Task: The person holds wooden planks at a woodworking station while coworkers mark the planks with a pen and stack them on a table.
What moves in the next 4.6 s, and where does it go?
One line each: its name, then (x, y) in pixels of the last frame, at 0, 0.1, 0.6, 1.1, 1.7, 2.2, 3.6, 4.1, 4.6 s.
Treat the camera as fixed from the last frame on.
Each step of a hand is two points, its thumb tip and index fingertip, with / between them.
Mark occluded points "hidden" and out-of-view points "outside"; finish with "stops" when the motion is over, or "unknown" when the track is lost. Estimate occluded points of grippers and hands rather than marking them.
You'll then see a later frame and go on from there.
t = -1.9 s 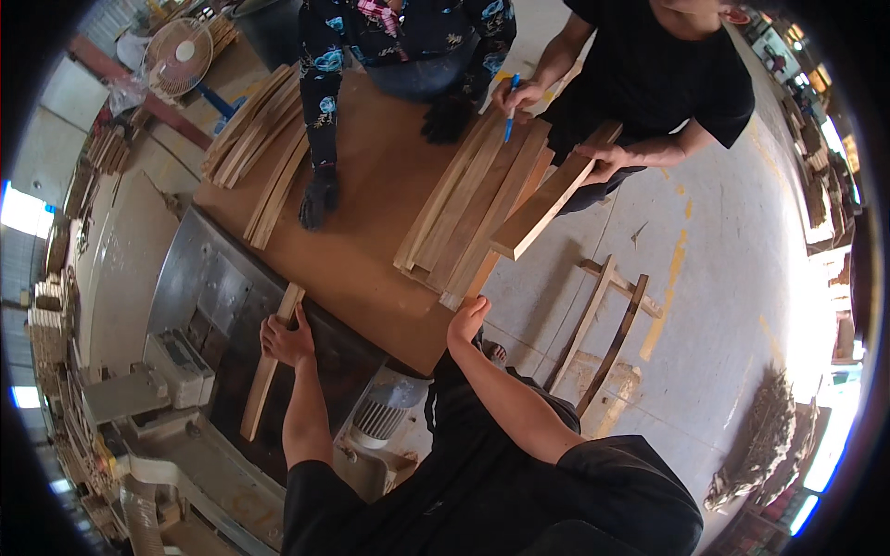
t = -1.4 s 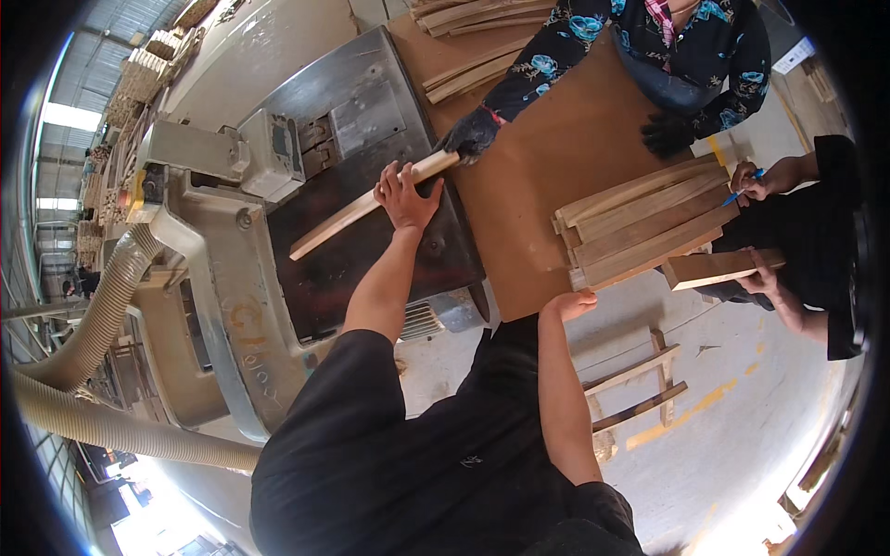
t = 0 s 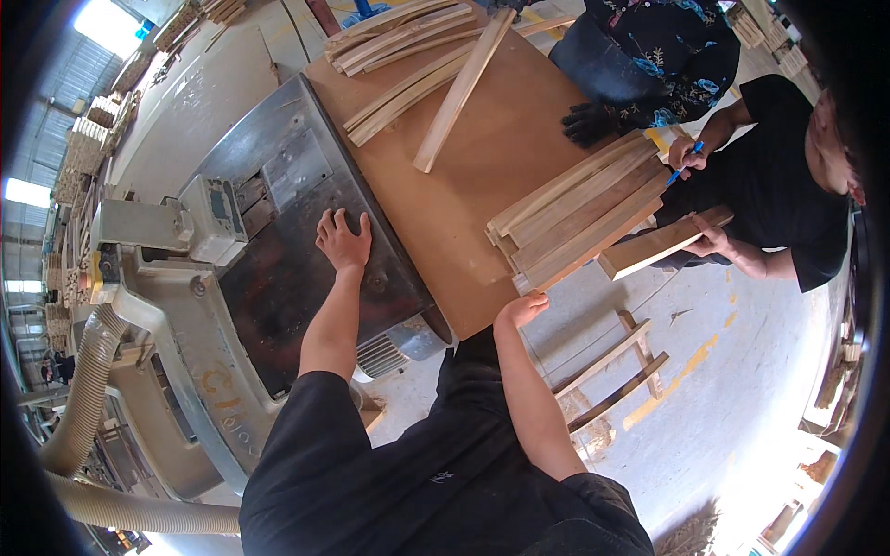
right hand: (547, 297)/(542, 291) (547, 296)/(542, 291) (548, 297)/(541, 291) (548, 297)/(542, 292) (546, 297)/(542, 291) (540, 296)/(536, 292) (542, 295)/(538, 291) (675, 245)/(679, 250) (548, 288)/(551, 288)

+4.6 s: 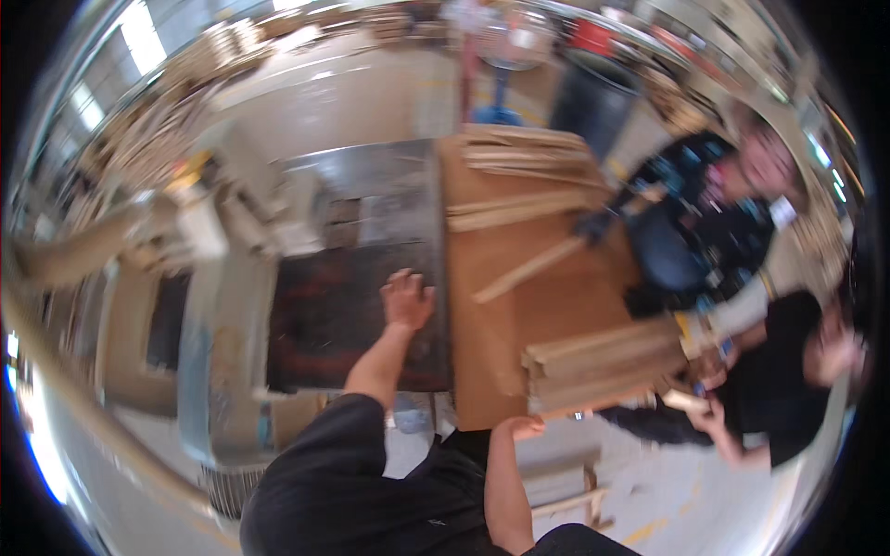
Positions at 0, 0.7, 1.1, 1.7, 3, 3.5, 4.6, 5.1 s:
left hand: (428, 292)/(418, 280) (404, 287)/(391, 275) (403, 288)/(389, 276) unknown
right hand: (534, 418)/(536, 420) (523, 414)/(520, 411) stops

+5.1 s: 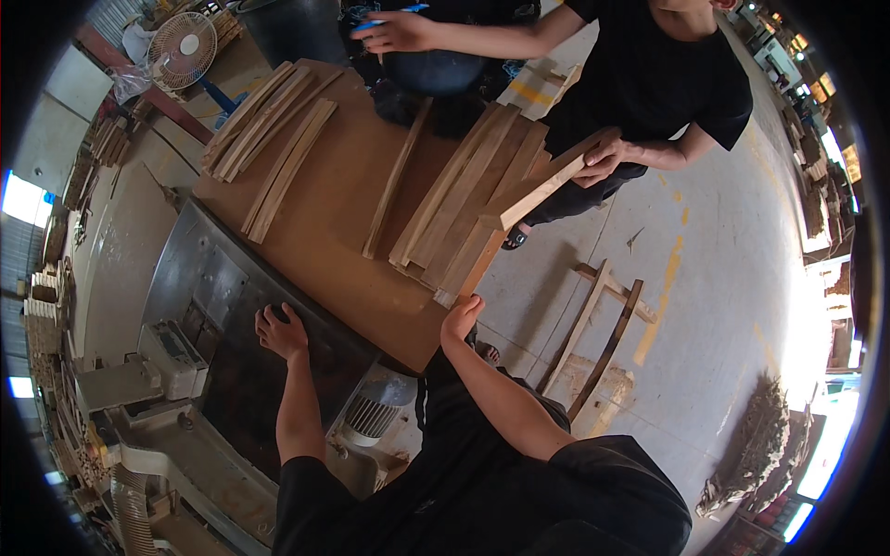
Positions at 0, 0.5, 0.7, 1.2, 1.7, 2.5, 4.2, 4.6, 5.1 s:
right hand: (477, 296)/(475, 294) (479, 294)/(473, 292) (481, 294)/(475, 293) (481, 294)/(474, 293) (481, 295)/(475, 293) (479, 295)/(475, 293) (476, 293)/(479, 291) (465, 177)/(482, 111) (555, 323)/(560, 294)

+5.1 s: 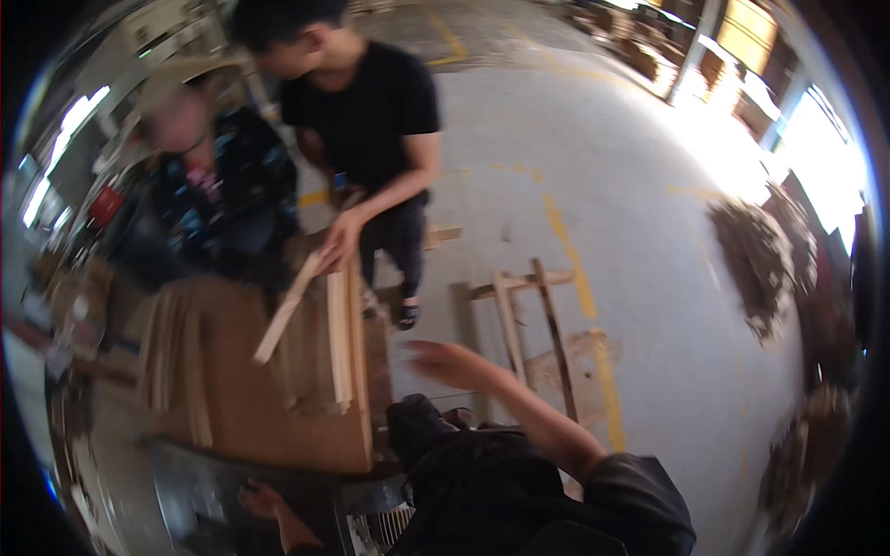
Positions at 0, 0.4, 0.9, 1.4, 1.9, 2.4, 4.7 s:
right hand: (420, 367)/(413, 343) (536, 423)/(524, 434) (566, 438)/(561, 454) (542, 450)/(535, 469) (555, 458)/(553, 477) (546, 451)/(545, 470) unknown

